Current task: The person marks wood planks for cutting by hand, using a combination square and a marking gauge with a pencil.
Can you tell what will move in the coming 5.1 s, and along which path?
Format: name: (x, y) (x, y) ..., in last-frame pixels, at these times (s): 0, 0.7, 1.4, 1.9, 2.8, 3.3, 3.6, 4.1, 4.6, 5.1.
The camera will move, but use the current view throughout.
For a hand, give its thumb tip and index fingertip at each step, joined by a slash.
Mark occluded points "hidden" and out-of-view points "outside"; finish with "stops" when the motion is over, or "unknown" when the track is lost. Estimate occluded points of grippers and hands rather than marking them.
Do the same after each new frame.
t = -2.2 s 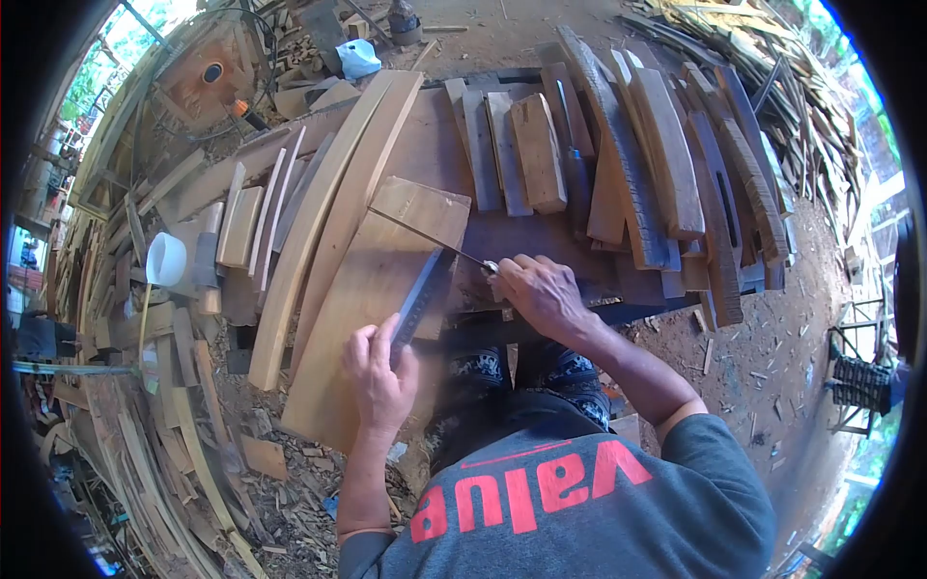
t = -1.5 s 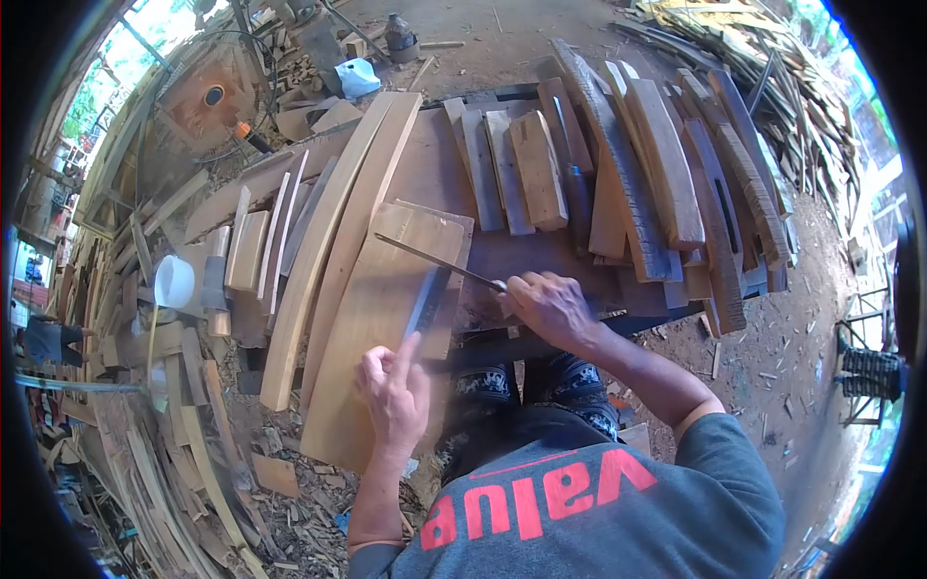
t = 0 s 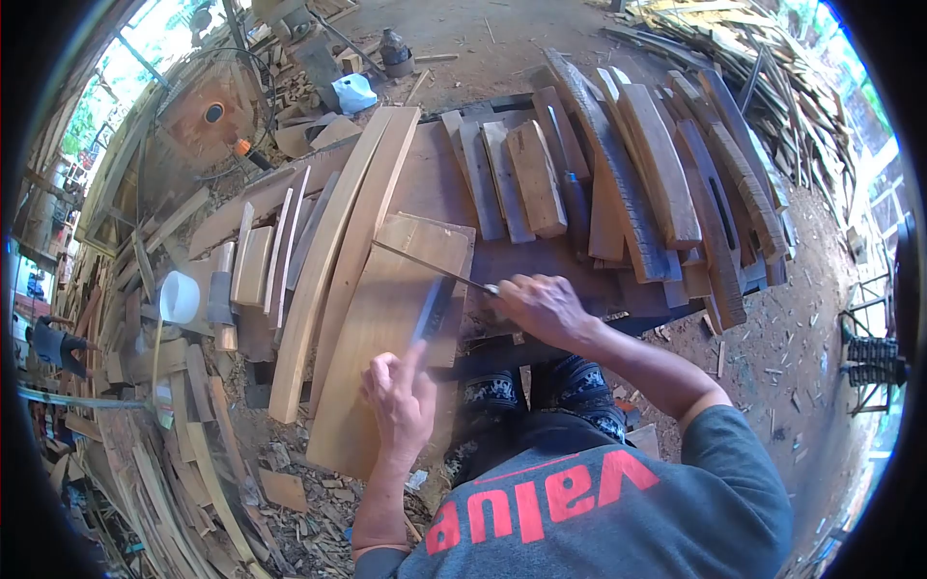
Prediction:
hacksaw blade with wrapped handle: (435, 268) (422, 264) (438, 270) (475, 264) (418, 260) (413, 259) (442, 271) (444, 270) (435, 266) (433, 263)
right hand: (498, 304)/(511, 297) (484, 299)/(500, 292) (499, 305)/(516, 300) (532, 313)/(547, 309) (484, 299)/(495, 293) (474, 294)/(491, 288) (501, 309)/(517, 303) (503, 306)/(518, 303) (496, 304)/(511, 298) (490, 303)/(503, 297)

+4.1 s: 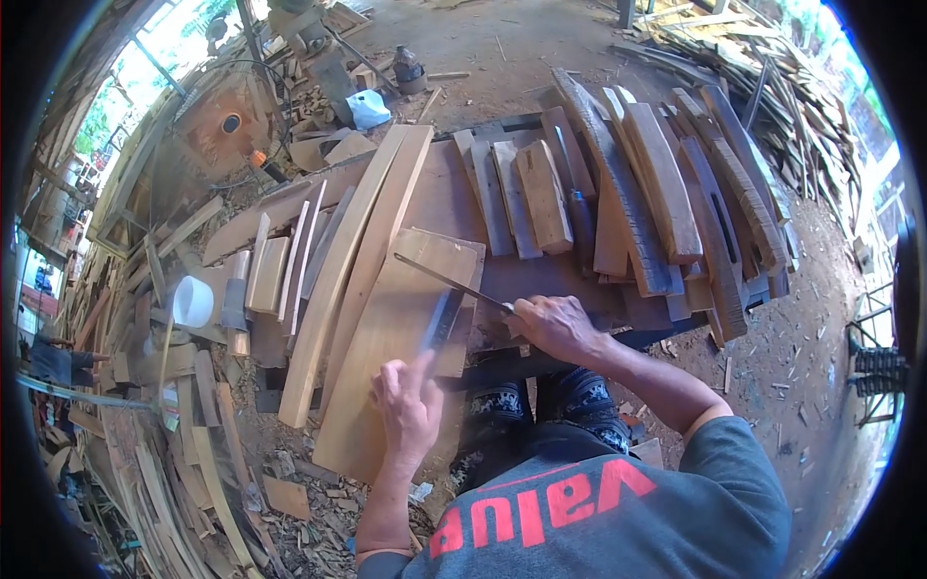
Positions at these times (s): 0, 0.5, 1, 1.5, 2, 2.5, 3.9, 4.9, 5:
hacksaw blade with wrapped handle: (455, 284) (446, 279) (445, 277) (440, 275) (432, 272) (430, 269) (447, 224) (457, 213) (457, 212)
short black and silver ruler: (437, 333) (437, 332) (434, 330) (433, 329) (428, 326) (426, 324) (428, 328) (441, 353) (439, 354)
right hand: (511, 319)/(525, 317) (504, 317)/(518, 311) (498, 315)/(511, 311) (493, 311)/(509, 309) (486, 308)/(502, 306) (484, 305)/(498, 302) (486, 272)/(505, 279) (499, 264)/(511, 276) (499, 264)/(510, 275)

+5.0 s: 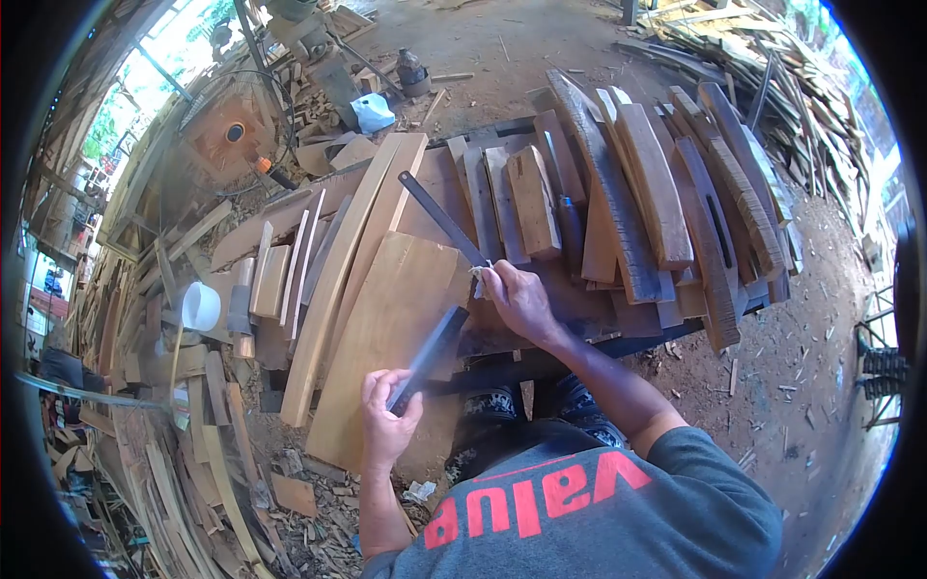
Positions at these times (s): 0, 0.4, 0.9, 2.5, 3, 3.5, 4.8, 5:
short black and silver ruler: (427, 359) (399, 353) (399, 352) (399, 352) (398, 352) (399, 353) (372, 379) (346, 400)
left hand: (418, 397)/(408, 374) (396, 389)/(382, 377) (395, 389)/(382, 382) (396, 388)/(383, 385) (397, 388)/(384, 386) (397, 389)/(383, 379) (375, 412)/(362, 408) (353, 431)/(341, 430)

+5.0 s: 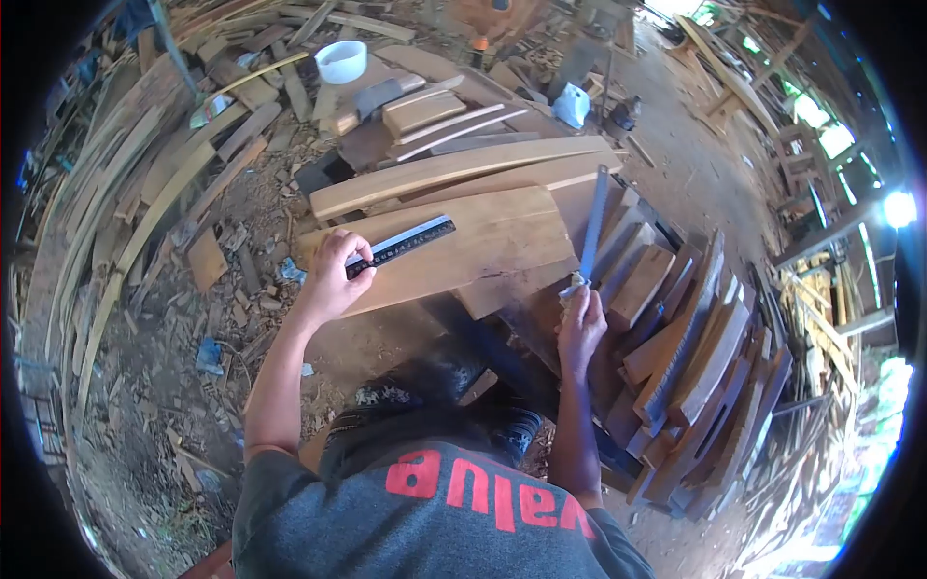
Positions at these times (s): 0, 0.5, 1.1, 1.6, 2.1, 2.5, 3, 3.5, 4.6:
hacksaw blade with wrapped handle: (594, 229) (593, 229) (577, 224) (497, 206) (404, 199) (408, 195) (494, 205) (506, 196) (475, 166)
short black and silver ruler: (401, 245) (372, 229) (360, 238) (387, 238) (387, 236) (386, 235) (386, 230) (399, 231) (413, 230)
left hand: (369, 271)/(363, 259) (346, 251)/(340, 234) (318, 260)/(312, 232) (350, 263)/(339, 235) (350, 266)/(343, 243) (350, 263)/(343, 241) (405, 276)/(395, 247) (415, 243)/(410, 219) (390, 250)/(385, 229)
right hand: (586, 289)/(570, 297) (587, 288)/(572, 297) (573, 285)/(567, 300) (489, 276)/(505, 270) (433, 257)/(446, 231) (434, 255)/(445, 230) (484, 282)/(499, 283) (498, 274)/(520, 275) (474, 226)/(494, 223)

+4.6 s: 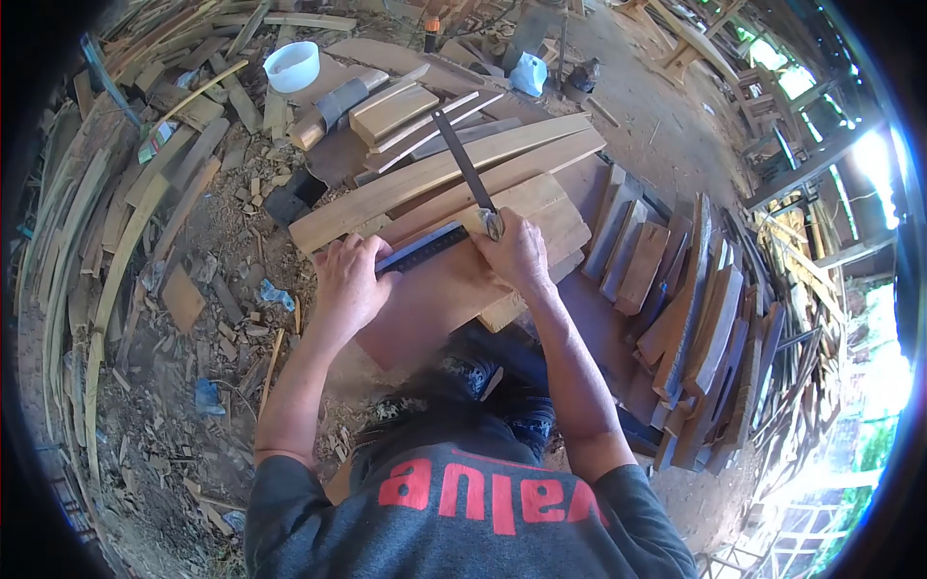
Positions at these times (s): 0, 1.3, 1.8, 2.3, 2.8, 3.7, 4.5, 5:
short black and silver ruler: (414, 252) (486, 212) (477, 217) (479, 219) (479, 219) (491, 218) stops
left hand: (391, 277)/(382, 255) (452, 233)/(447, 214) (439, 243)/(437, 224) (441, 243)/(442, 222) (442, 245)/(442, 224) (462, 233)/(460, 219) stops

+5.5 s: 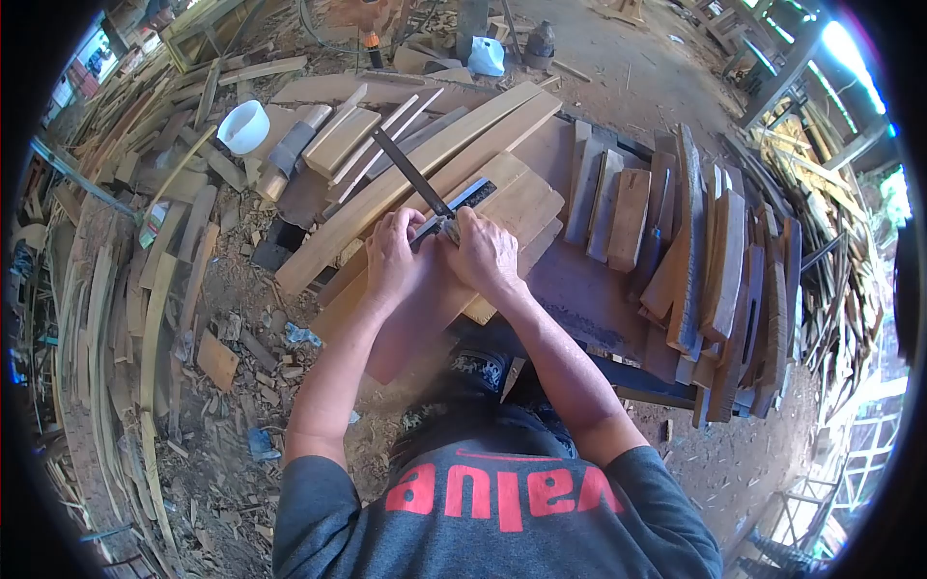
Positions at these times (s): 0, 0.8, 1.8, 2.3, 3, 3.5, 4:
hacksaw blade with wrapped handle: (414, 177) (458, 160) (509, 162) (498, 177) (501, 178) (493, 167) (484, 166)
right hand: (442, 238)/(464, 230) (471, 229)/(495, 227) (553, 213)/(557, 215) (542, 226)/(550, 228) (548, 225)/(554, 228) (538, 212)/(544, 214) (532, 209)/(538, 212)

